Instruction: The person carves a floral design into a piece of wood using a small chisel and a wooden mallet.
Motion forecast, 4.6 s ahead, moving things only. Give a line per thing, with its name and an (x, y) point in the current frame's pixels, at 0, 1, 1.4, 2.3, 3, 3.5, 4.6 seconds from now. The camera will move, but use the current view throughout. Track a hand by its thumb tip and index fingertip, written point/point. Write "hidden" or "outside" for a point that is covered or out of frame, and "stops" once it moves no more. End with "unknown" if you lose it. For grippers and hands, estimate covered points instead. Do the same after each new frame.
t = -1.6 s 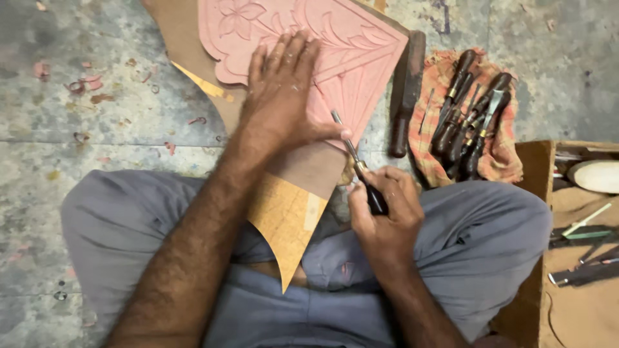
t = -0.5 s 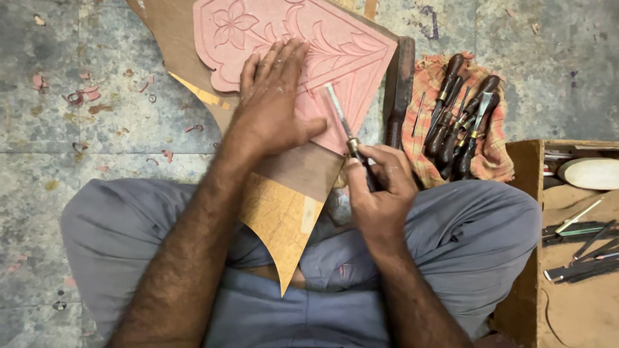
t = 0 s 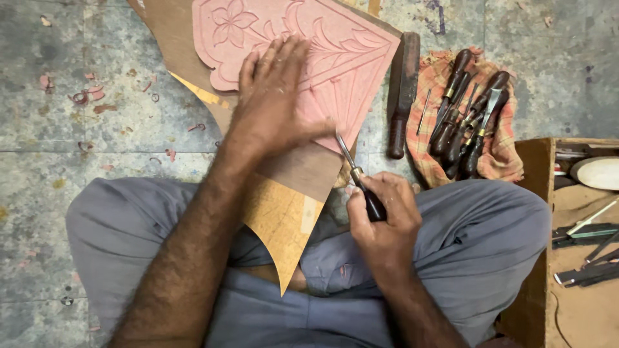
small chisel with dark handle and brass ferrule: (357, 174) (345, 150) (350, 161) (386, 161) (374, 188) (379, 175) (366, 180)
left hand: (336, 131)/(304, 40) (331, 122)/(307, 42) (336, 135)/(306, 43) (315, 103)/(306, 47) (302, 80)/(314, 58) (345, 151)/(319, 55) (348, 152)/(316, 51)
right hand: (358, 193)/(366, 177) (345, 168)/(354, 155) (349, 180)/(357, 165) (392, 177)/(397, 162) (385, 204)/(390, 191) (382, 192)/(391, 180) (368, 198)/(375, 183)

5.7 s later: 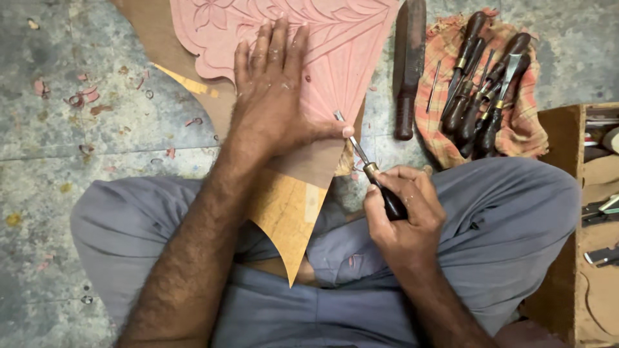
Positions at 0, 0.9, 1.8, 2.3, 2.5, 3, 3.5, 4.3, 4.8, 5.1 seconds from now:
small chisel with dark handle and brass ferrule: (371, 171) (364, 159) (362, 156) (370, 162) (371, 171) (372, 175) (371, 172) (367, 159) stops
left hand: (343, 138)/(298, 24) (343, 131)/(301, 21) (342, 127)/(299, 22) (308, 62)/(292, 11) (347, 126)/(302, 21) (352, 145)/(306, 27) (352, 144)/(307, 29) (343, 126)/(301, 24) stops
right hand: (374, 188)/(379, 174) (365, 178)/(374, 164) (366, 175)/(372, 160) (374, 181)/(381, 167) (375, 188)/(380, 172) (374, 192)/(379, 180) (374, 191)/(380, 178) (369, 175)/(377, 162) (366, 175)/(371, 159) (369, 172)/(374, 157)

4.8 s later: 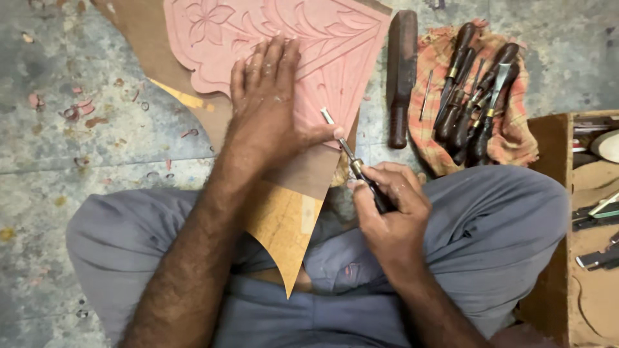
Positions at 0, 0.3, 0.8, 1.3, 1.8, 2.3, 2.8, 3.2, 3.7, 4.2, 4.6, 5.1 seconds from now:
small chisel with dark handle and brass ferrule: (356, 167) (358, 168) (365, 158) (353, 170) (350, 160) (351, 167) (351, 165) (347, 156) (351, 157) (352, 149) (353, 149) (379, 135)
left hand: (338, 138)/(292, 39) (336, 138)/(289, 38) (322, 109)/(283, 28) (338, 142)/(293, 41) (338, 132)/(295, 38) (336, 139)/(291, 39) (336, 137)/(291, 38) (332, 126)/(291, 33) (336, 128)/(294, 33) (334, 118)/(291, 31) (334, 118)/(289, 29) (312, 104)/(295, 27)
right hand: (359, 186)/(364, 171) (362, 183)/(366, 169) (370, 179)/(376, 164) (358, 189)/(364, 174) (355, 179)/(360, 162) (357, 187)/(362, 169) (354, 184)/(361, 168) (348, 176)/(356, 160) (354, 176)/(360, 160) (356, 166)/(361, 149) (355, 164)/(358, 148) (390, 150)/(393, 136)

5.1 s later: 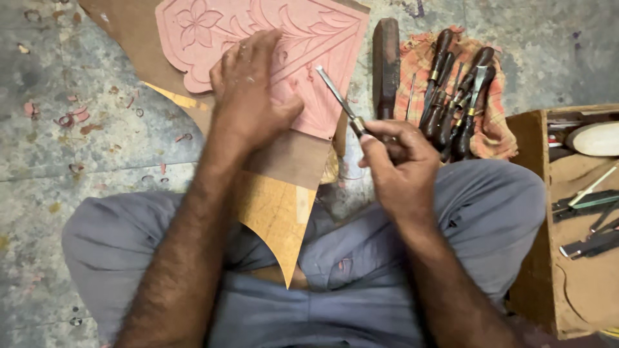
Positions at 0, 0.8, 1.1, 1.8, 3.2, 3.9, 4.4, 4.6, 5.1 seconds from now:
small chisel with dark handle and brass ferrule: (357, 126) (348, 144) (343, 152) (334, 138) (339, 143) (339, 146) (339, 145) (336, 139) (333, 132)
left hand: (295, 101)/(275, 30) (261, 67)/(261, 45) (323, 130)/(269, 29) (318, 115)/(268, 34) (318, 116)/(263, 32) (314, 106)/(260, 25) (319, 113)/(255, 24) (319, 109)/(259, 24) (318, 101)/(260, 25)
right hand: (368, 139)/(370, 126) (357, 159)/(357, 145) (347, 168)/(351, 153) (339, 157)/(342, 141) (347, 158)/(348, 145) (345, 162)/(348, 146) (346, 158)/(346, 145) (343, 155)/(344, 141) (340, 147)/(341, 134)

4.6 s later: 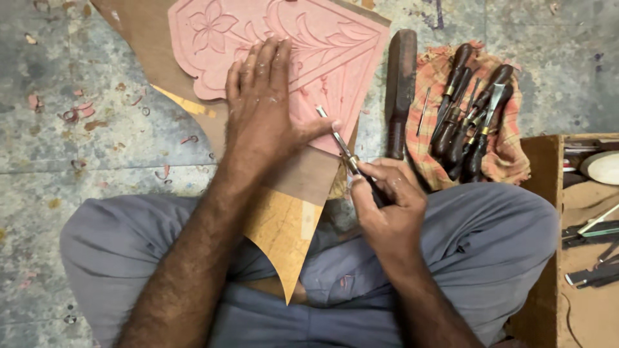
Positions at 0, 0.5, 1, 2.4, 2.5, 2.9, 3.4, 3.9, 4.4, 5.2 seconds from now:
small chisel with dark handle and brass ferrule: (352, 162) (349, 156) (345, 148) (342, 150) (341, 147) (342, 143) (345, 158) (347, 157) (338, 145) (384, 138)
left hand: (336, 129)/(282, 40) (336, 121)/(283, 41) (331, 115)/(282, 42) (328, 130)/(277, 39) (328, 125)/(276, 38) (325, 117)/(272, 35) (330, 134)/(277, 39) (326, 128)/(274, 37) (322, 121)/(276, 37) (316, 140)/(325, 124)
right hand: (358, 180)/(360, 166) (355, 171)/(358, 159) (351, 162)/(353, 149) (350, 166)/(352, 153) (351, 162)/(351, 148) (351, 157)/(351, 144) (354, 174)/(356, 161) (352, 174)/(356, 159) (343, 163)/(347, 148) (397, 154)/(399, 139)

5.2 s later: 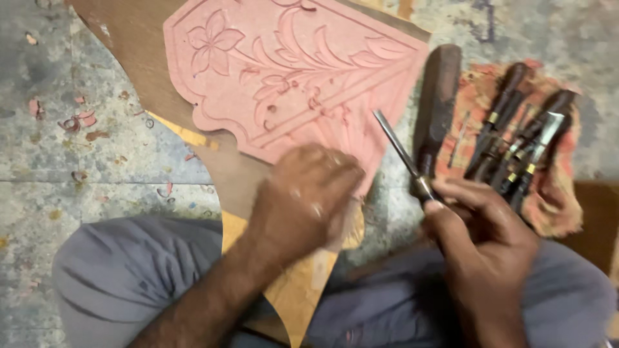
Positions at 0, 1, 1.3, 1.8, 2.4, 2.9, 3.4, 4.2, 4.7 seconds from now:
small chisel with dark handle and brass ferrule: (422, 187) (378, 208) (375, 200) (371, 197) (369, 195) (369, 197) (358, 187) (399, 188) (385, 202)
left hand: (342, 187)/(354, 171) (354, 176)/(302, 69) (349, 166)/(300, 64) (347, 164)/(297, 63) (345, 161)/(298, 61) (338, 163)/(292, 62) (344, 162)/(299, 61) (325, 145)/(331, 143) (271, 130)/(285, 101)
right hand: (437, 208)/(441, 190) (392, 229)/(391, 209) (388, 218)/(387, 201) (385, 215)/(384, 196) (377, 214)/(377, 194) (376, 217)/(376, 199) (367, 209)/(367, 191) (408, 208)/(412, 191) (395, 221)/(398, 204)

